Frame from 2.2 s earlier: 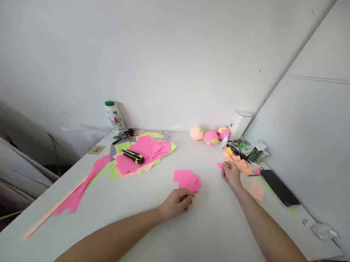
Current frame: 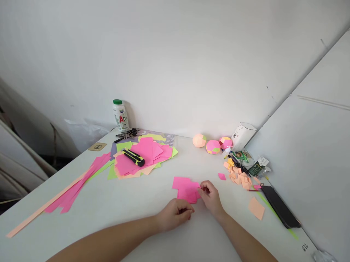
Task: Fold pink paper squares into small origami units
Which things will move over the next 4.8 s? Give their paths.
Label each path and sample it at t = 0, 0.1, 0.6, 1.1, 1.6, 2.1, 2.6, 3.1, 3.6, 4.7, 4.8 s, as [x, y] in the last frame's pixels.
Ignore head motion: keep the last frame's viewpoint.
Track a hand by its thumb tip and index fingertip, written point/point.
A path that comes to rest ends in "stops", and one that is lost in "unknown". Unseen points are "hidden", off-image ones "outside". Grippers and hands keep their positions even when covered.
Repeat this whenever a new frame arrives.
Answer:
pink paper square: [193, 189] [196, 188] [192, 195] [192, 199] [192, 200] [190, 200] [190, 202] [190, 203] [190, 202] [190, 199] [190, 199]
left hand: [191, 214]/[193, 217] [192, 213]/[193, 217] [185, 190]/[191, 205] [188, 196]/[188, 211] [191, 201]/[190, 209] [191, 201]/[187, 207] [190, 202]/[189, 207] [190, 203]/[188, 209] [190, 201]/[185, 210] [191, 204]/[189, 211] [191, 203]/[190, 211]
right hand: [199, 188]/[202, 191] [201, 187]/[202, 191] [200, 201]/[195, 204] [195, 205]/[193, 207] [194, 203]/[194, 195] [193, 202]/[193, 207] [193, 203]/[192, 207] [193, 202]/[192, 208] [194, 201]/[193, 205] [193, 201]/[196, 210] [193, 201]/[196, 210]

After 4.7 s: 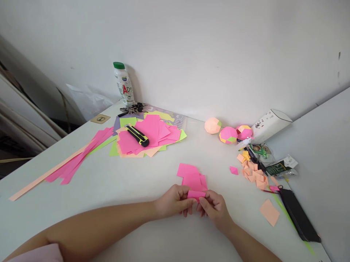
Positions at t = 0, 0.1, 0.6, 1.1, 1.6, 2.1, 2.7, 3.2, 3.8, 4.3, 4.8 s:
left hand: [198, 200]/[194, 206] [198, 200]/[195, 206] [198, 201]/[196, 204] [197, 201]/[196, 209] [197, 202]/[194, 210] [197, 205]/[195, 211] [194, 209]/[191, 212] [193, 202]/[193, 207] [194, 205]/[189, 204] [195, 191]/[192, 192] [195, 195]/[192, 194]
right hand: [200, 197]/[202, 205] [200, 197]/[202, 205] [201, 197]/[201, 204] [200, 199]/[199, 204] [201, 197]/[201, 206] [202, 198]/[201, 208] [197, 207]/[195, 206] [202, 201]/[205, 204] [202, 200]/[199, 201] [199, 197]/[194, 200] [200, 197]/[194, 195]

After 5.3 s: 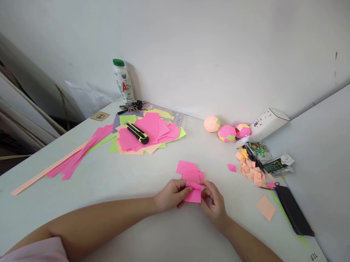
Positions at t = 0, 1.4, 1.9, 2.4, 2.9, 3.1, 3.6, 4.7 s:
left hand: [194, 187]/[193, 196] [196, 195]/[192, 201] [196, 194]/[189, 200] [196, 193]/[190, 200] [196, 191]/[197, 197] [196, 192]/[196, 198] [197, 194]/[193, 202] [192, 201]/[191, 203]
right hand: [201, 196]/[202, 181] [197, 194]/[197, 198] [198, 194]/[197, 199] [198, 194]/[197, 199] [199, 191]/[197, 198] [199, 191]/[198, 199] [199, 192]/[201, 202] [196, 199]/[195, 201]

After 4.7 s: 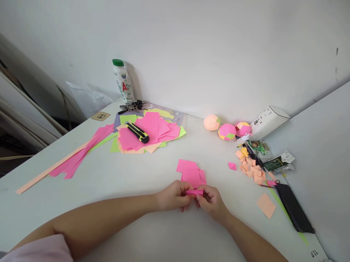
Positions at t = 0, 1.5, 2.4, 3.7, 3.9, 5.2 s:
pink paper square: [195, 192] [194, 189] [195, 182] [197, 193] stops
left hand: [192, 199]/[191, 201] [193, 198]/[190, 200] [194, 183]/[182, 181] [196, 191]/[190, 193] [196, 192]/[189, 192] [195, 189]/[194, 192]
right hand: [196, 196]/[195, 199] [198, 194]/[197, 195] [203, 188]/[204, 195] [200, 191]/[203, 197] [200, 192]/[202, 196] [201, 193]/[195, 185]

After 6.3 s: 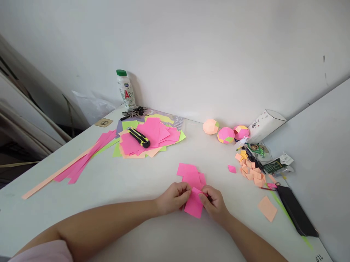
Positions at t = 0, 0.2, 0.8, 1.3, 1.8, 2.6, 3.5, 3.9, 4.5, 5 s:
pink paper square: [195, 202] [197, 203] [196, 191] [197, 189] [196, 188] [195, 189] [196, 189] [196, 188] [196, 190] [196, 192]
left hand: [195, 192]/[188, 198] [193, 191]/[189, 198] [194, 184]/[190, 191] [194, 185]/[192, 191] [195, 188]/[192, 197] [196, 193]/[192, 199] [195, 190]/[196, 195] [196, 191]/[194, 198] [196, 194]/[192, 201] [194, 196]/[192, 201]
right hand: [200, 193]/[205, 203] [201, 192]/[205, 202] [208, 195]/[207, 192] [198, 198]/[194, 197] [198, 195]/[197, 196] [197, 193]/[198, 197] [198, 190]/[196, 196] [199, 190]/[204, 201] [199, 191]/[198, 201] [197, 197]/[196, 199]

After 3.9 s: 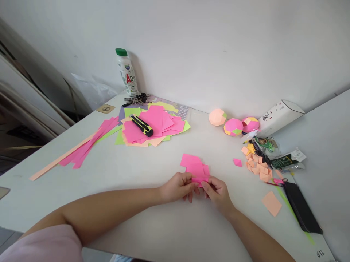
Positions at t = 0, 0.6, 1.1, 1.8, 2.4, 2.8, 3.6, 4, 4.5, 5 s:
pink paper square: [200, 180] [200, 182] [200, 183] [198, 182] [203, 181] [200, 177] [202, 188] stops
left hand: [201, 183]/[198, 189] [200, 186]/[196, 192] [199, 188]/[195, 192] [199, 186]/[196, 191] [196, 188]/[193, 188] [199, 177]/[188, 175] [201, 190]/[196, 193] [202, 189]/[196, 189] [200, 184]/[196, 182] [201, 191]/[204, 180]
right hand: [203, 182]/[208, 193] [204, 184]/[202, 193] [201, 189]/[200, 190] [204, 186]/[203, 187] [205, 185]/[202, 187] [204, 183]/[207, 190] [204, 187]/[203, 193] [203, 188]/[207, 195] [202, 188]/[207, 195] [203, 186]/[204, 193]

